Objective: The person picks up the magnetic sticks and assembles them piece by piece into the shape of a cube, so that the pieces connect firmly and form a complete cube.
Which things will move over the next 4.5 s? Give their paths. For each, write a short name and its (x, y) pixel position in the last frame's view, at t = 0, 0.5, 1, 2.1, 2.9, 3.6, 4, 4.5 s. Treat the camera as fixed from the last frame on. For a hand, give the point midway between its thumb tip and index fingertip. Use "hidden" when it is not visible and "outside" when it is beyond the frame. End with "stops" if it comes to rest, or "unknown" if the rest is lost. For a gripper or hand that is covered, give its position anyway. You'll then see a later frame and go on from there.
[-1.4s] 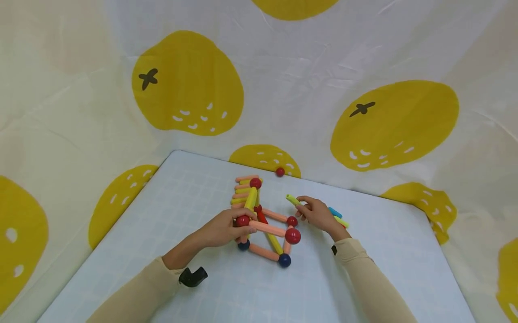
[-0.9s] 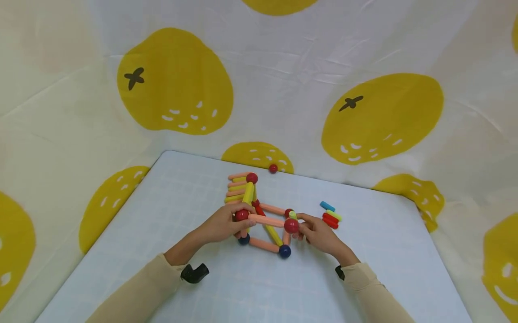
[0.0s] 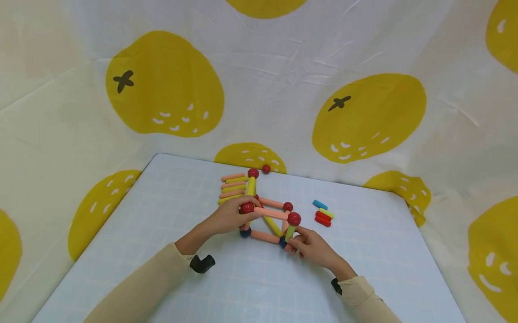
magnetic stick and ball cube frame: (266, 213) (269, 213) (272, 205) (274, 201) stops
long lime green stick: (290, 233) (291, 233) (294, 221) (298, 213) stops
short red stick: (323, 222) (323, 222) (323, 222) (324, 222) (302, 232) (267, 214) stops
left hand: (260, 214) (264, 212) (259, 192) (264, 197) (263, 202) (262, 202) (263, 202) (255, 195)
right hand: (287, 239) (285, 245) (289, 234) (326, 228) (303, 238) (267, 223) stops

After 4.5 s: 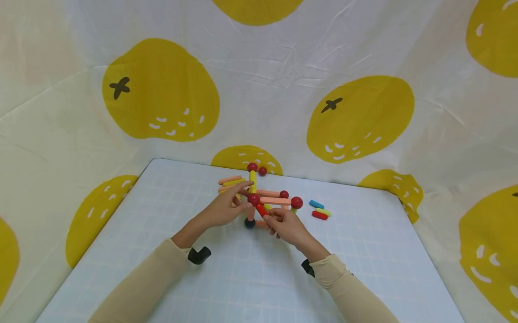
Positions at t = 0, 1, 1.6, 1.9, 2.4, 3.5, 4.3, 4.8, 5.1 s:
bunch of pink and yellow sticks: (227, 190) (232, 194) (220, 218) (223, 240) (247, 274) (248, 280) stops
long pink stick: (230, 179) hidden (224, 201) (227, 221) (253, 250) (252, 253) (252, 253) (249, 251) (266, 242)
long yellow stick: (233, 183) (238, 183) (229, 206) (231, 225) (255, 256) (254, 261) stops
left hand: (252, 196) (237, 199) (225, 225) (229, 249) (254, 288) (252, 196) (262, 202) stops
right hand: (262, 220) (262, 219) (261, 219) (262, 219) (263, 220) (264, 220) (262, 247) (257, 256) (269, 250)

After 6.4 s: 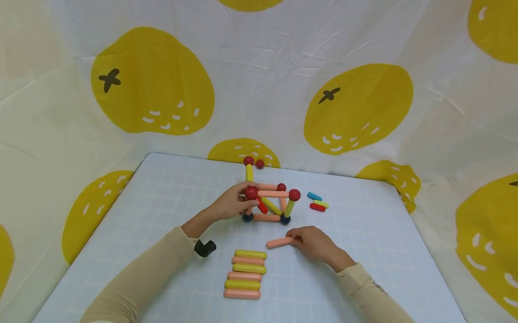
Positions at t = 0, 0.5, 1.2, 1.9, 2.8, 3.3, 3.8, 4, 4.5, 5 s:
magnetic stick and ball cube frame: (268, 195) (268, 194) (267, 194) (268, 194) (268, 195) (267, 194) (268, 194) (268, 194) (267, 195) (253, 194)
long lime green stick: (290, 208) (290, 208) (290, 208) (290, 208) (290, 208) (290, 208) (290, 208) (290, 208) (290, 208) (257, 221)
short red stick: (262, 206) (262, 206) (262, 206) (262, 206) (262, 206) (262, 206) (262, 206) (262, 206) (262, 206) (237, 192)
long pink stick: (280, 242) (279, 245) (291, 241) (284, 227) (278, 219) (274, 214) (275, 212) (275, 211) (275, 211) (243, 212)
left hand: (260, 197) (261, 197) (260, 197) (260, 197) (261, 199) (259, 197) (258, 196) (248, 194) (247, 217) (227, 198)
right hand: (288, 243) (280, 241) (294, 254) (287, 237) (279, 226) (276, 221) (280, 220) (289, 224) (285, 222) (255, 239)

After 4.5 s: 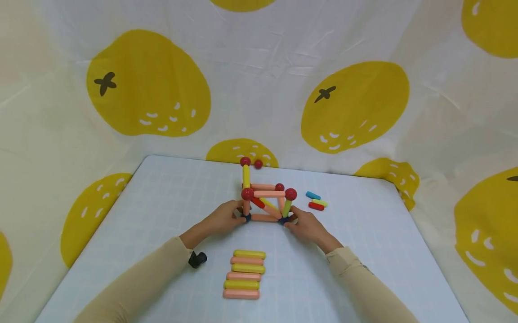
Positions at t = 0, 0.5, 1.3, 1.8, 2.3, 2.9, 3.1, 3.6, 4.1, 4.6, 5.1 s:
magnetic stick and ball cube frame: (265, 195) (251, 195) stops
long lime green stick: (287, 208) (254, 221) (229, 217) (228, 220) (228, 220) (228, 220) (228, 220) (228, 220) (228, 220) (228, 220) hidden
short red stick: (258, 203) (234, 193) hidden hidden hidden hidden hidden hidden hidden hidden hidden
long pink stick: (272, 212) (241, 213) hidden hidden hidden hidden hidden hidden hidden hidden hidden
long yellow stick: (249, 254) (249, 254) (249, 254) (249, 254) (247, 253) (257, 217) (259, 208) (253, 206) stops
left hand: (246, 217) (226, 199) (221, 182) (234, 197) (236, 207) (236, 208) (236, 208) stops
right hand: (284, 222) (254, 239) (232, 239) (260, 255) (253, 259) (263, 224) (266, 214) (261, 210) (260, 208) (274, 203) (274, 167)

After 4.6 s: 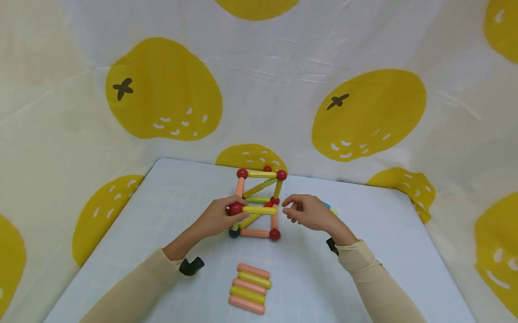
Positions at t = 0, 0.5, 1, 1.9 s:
red magnetic ball: (267, 169) (267, 169) (268, 167) (284, 166)
right hand: (282, 210) (284, 173) (268, 168) (281, 168)

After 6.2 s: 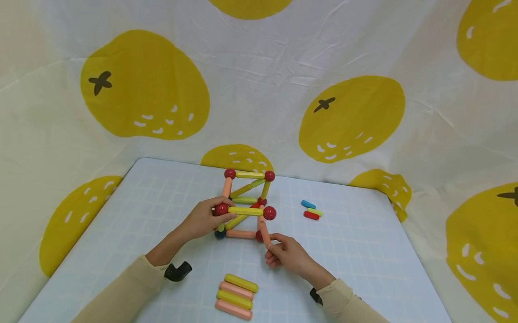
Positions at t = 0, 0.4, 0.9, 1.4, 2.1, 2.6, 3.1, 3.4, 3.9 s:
magnetic stick and ball cube frame: (245, 205) (245, 204) (246, 203) (245, 203) (246, 202) (249, 197) stops
bunch of pink and yellow sticks: (236, 296) (236, 296) (236, 296) (236, 296) (235, 287) (252, 264) (259, 262) stops
long pink stick: (265, 237) (269, 232) (269, 224) (268, 218) stops
left hand: (233, 214) (233, 214) (234, 212) (234, 211) (234, 211) (239, 204) stops
right hand: (263, 246) (264, 241) (263, 234) (259, 245) (229, 296) (246, 272) (298, 226) (315, 217) (308, 224)

